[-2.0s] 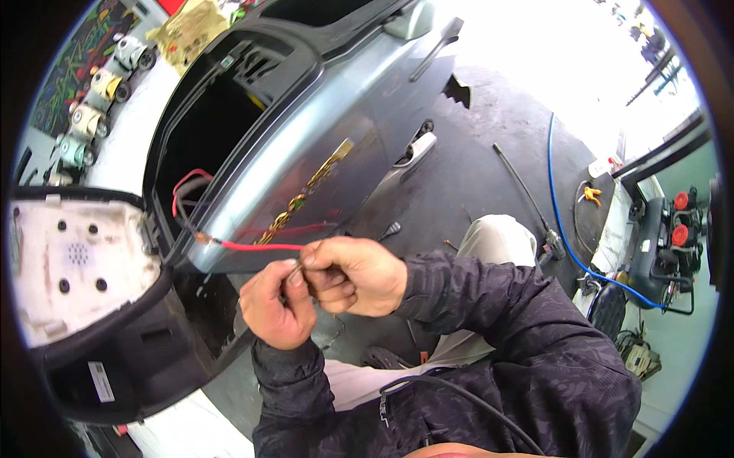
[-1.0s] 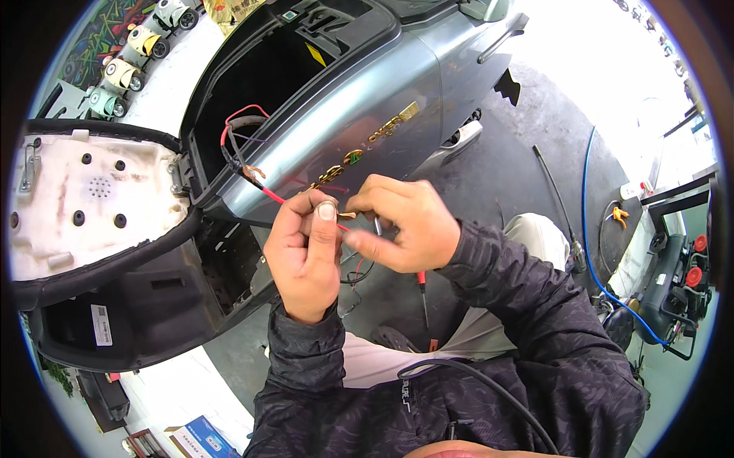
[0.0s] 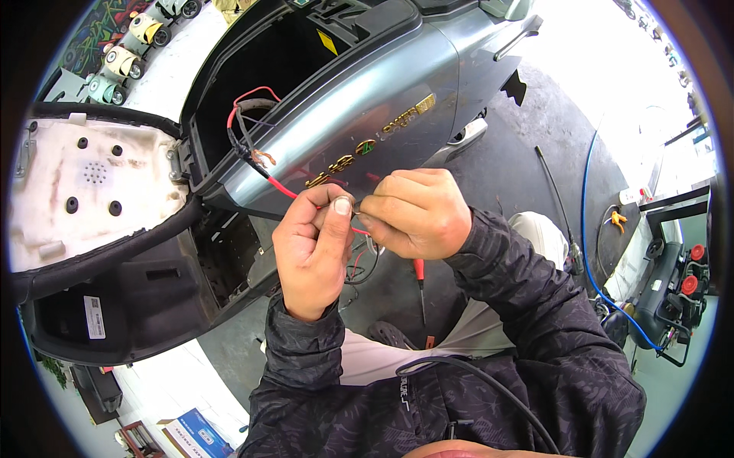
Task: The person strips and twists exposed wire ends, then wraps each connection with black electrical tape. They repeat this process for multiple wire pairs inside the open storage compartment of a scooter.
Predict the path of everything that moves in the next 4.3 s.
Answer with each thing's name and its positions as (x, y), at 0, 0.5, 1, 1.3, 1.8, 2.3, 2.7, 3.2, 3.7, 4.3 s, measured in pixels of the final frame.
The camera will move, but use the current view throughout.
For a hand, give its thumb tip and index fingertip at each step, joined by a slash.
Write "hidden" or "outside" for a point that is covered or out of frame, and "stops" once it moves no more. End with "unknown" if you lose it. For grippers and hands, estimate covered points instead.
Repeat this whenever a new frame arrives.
long black wire with stripped end: (354, 211) (350, 210) (360, 216) (358, 211) (361, 213) (364, 214) (379, 217) (376, 209) (382, 205) (376, 229)
left hand: (340, 205)/(343, 195) (335, 202)/(338, 191) (347, 213)/(343, 200) (342, 194)/(351, 193) (352, 200)/(354, 197) (349, 208)/(362, 203) (377, 231)/(387, 231) (380, 222)/(376, 211) (378, 214)/(372, 202) (378, 231)/(371, 219)
right hand: (365, 221)/(370, 213) (361, 229)/(366, 210) (369, 210)/(374, 239) (369, 223)/(368, 203) (369, 215)/(373, 219) (382, 194)/(383, 208) (392, 212)/(379, 184) (390, 217)/(381, 189) (397, 199)/(395, 192) (384, 213)/(385, 212)

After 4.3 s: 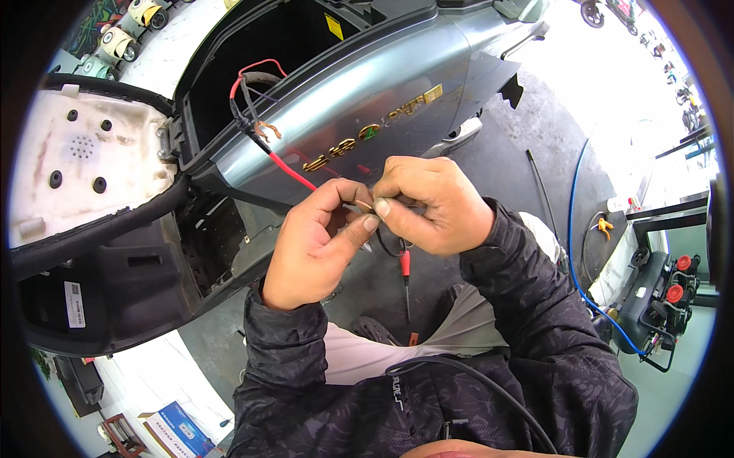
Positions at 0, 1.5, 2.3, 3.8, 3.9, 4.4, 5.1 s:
red insulated wire: (292, 173) (304, 176) (306, 165) (296, 174) (295, 175) (304, 175) (302, 170)
long black wire with stripped end: (374, 218) (406, 229) (405, 229) (405, 206) (407, 206) (402, 205) (394, 192)
left hand: (375, 220)/(369, 207) (405, 224)/(411, 230) (413, 221)/(413, 214) (405, 210)/(402, 208) (406, 208)/(404, 203) (411, 208)/(410, 204) (398, 192)/(399, 183)
right hand: (384, 202)/(384, 201) (418, 230)/(420, 212) (441, 218)/(445, 192) (417, 206)/(429, 211) (418, 198)/(428, 210) (440, 213)/(443, 187) (422, 188)/(422, 198)

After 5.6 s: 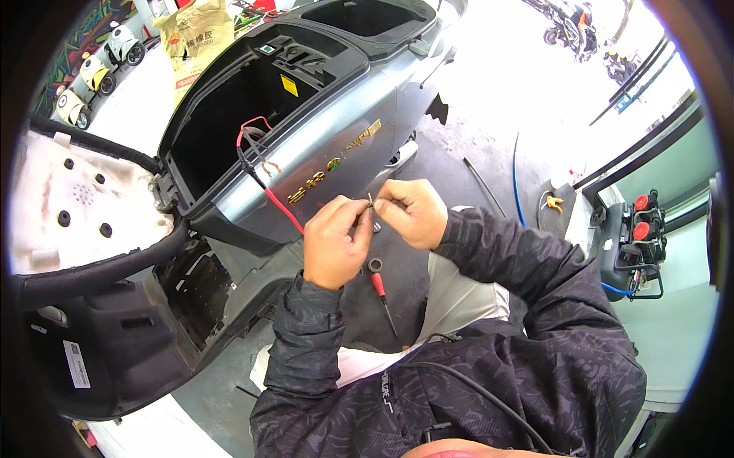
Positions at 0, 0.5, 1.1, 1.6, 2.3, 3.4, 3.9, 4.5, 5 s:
red insulated wire: (283, 210) (280, 205) (286, 204) (320, 239) stops
long black wire with stripped end: (365, 211) (345, 196) (333, 197) (298, 301) hidden hidden hidden hidden hidden
short black wire with bare copper strands: (255, 149) (255, 149) (255, 149) hidden hidden (258, 146) (264, 159) (267, 161) (271, 160)
left hand: (367, 214)/(367, 204) (355, 201)/(348, 185) (348, 208)/(339, 194) (233, 219)/(230, 213) (213, 193)/(219, 196) (272, 186)/(251, 172) (256, 197)/(274, 201) (272, 195)/(262, 187) (278, 189)/(254, 180)
right hand: (375, 207)/(378, 208) (374, 174)/(362, 186) (341, 209)/(325, 190) (313, 186)/(299, 150) (252, 205)/(229, 177) (282, 163)/(265, 154) (285, 170)/(270, 163) (289, 173)/(274, 166) (289, 168)/(275, 160)

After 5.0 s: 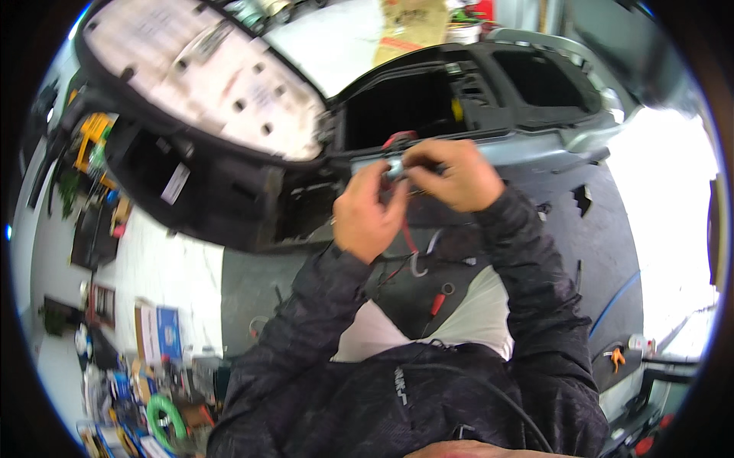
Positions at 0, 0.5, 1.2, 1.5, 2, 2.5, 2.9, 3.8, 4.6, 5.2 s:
long black wire with stripped end: hidden hidden hidden hidden hidden hidden hidden (359, 265) (364, 264) (332, 230)
short black wire with bare copper strands: (403, 160) (410, 158) (399, 159) (399, 159) (400, 160) (407, 159) (406, 162) (392, 149) (386, 148) (389, 154)
left hand: (400, 181)/(388, 165) (407, 180)/(415, 186) (401, 182)/(393, 183) (392, 180)/(396, 187) (400, 185)/(393, 181) (401, 184)/(392, 181) (396, 184)/(404, 192) (346, 274)/(346, 269) (362, 272)/(353, 257) (320, 226)/(333, 226)
right hand: (415, 172)/(409, 161) (420, 170)/(415, 161) (413, 173)/(409, 162) (413, 173)/(408, 161) (412, 174)/(408, 162) (413, 174)/(411, 163) (413, 175)/(408, 163) (409, 167)/(401, 157) (396, 168)/(384, 157) (398, 167)/(388, 145)

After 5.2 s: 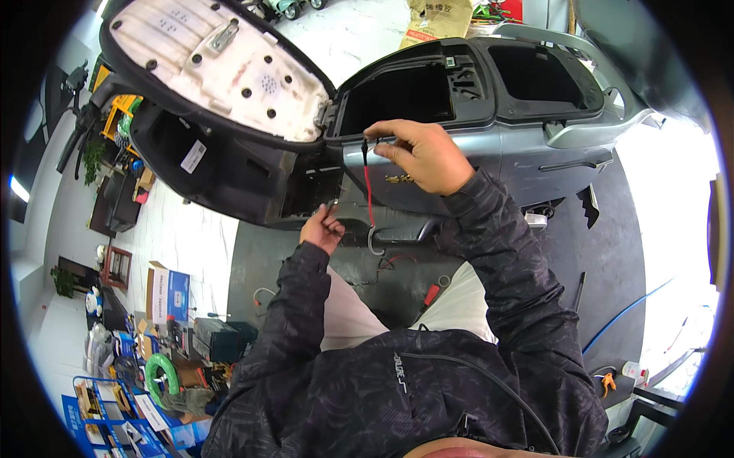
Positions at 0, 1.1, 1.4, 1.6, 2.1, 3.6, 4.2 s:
long black wire with stripped end: (334, 210) (378, 197) (377, 192) (375, 194) (377, 192) (385, 191) (381, 202)
short black wire with bare copper strands: (377, 141) (384, 128) (383, 127) (382, 128) (385, 123) hidden (385, 140)
left hand: (322, 205)/(334, 206) (379, 168)/(374, 153) (378, 161)/(375, 146) (378, 157)/(379, 147) (380, 146)/(387, 142) (377, 161)/(382, 164) (373, 155)/(376, 159)
right hand: (378, 152)/(371, 132) (402, 148)/(384, 137) (400, 149)/(383, 137) (396, 149)/(383, 138) (391, 145)/(383, 135) (390, 163)/(393, 171) (386, 159)/(387, 174)

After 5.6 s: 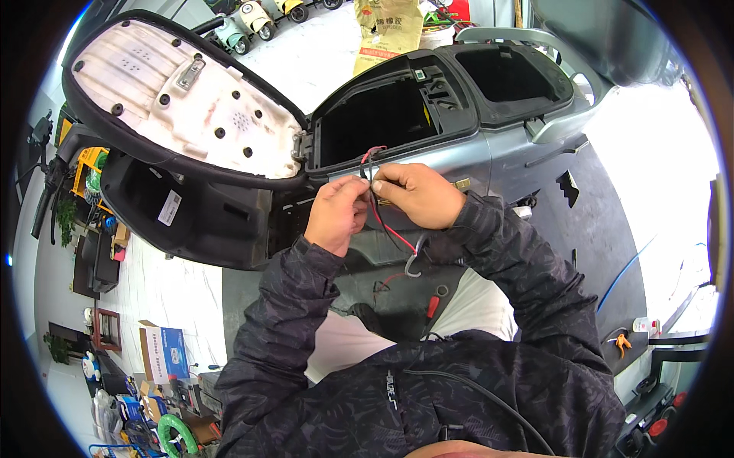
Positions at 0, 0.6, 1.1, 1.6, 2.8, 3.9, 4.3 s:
long black wire with stripped end: (382, 223) (385, 210) (393, 212) (376, 198) (376, 190) (382, 214) (381, 214)
left hand: (362, 182)/(364, 195) (360, 190)/(360, 187) (392, 198)/(388, 192) (376, 207)/(373, 206) (370, 188)/(369, 178) (360, 196)/(367, 177) (362, 191)/(373, 177)

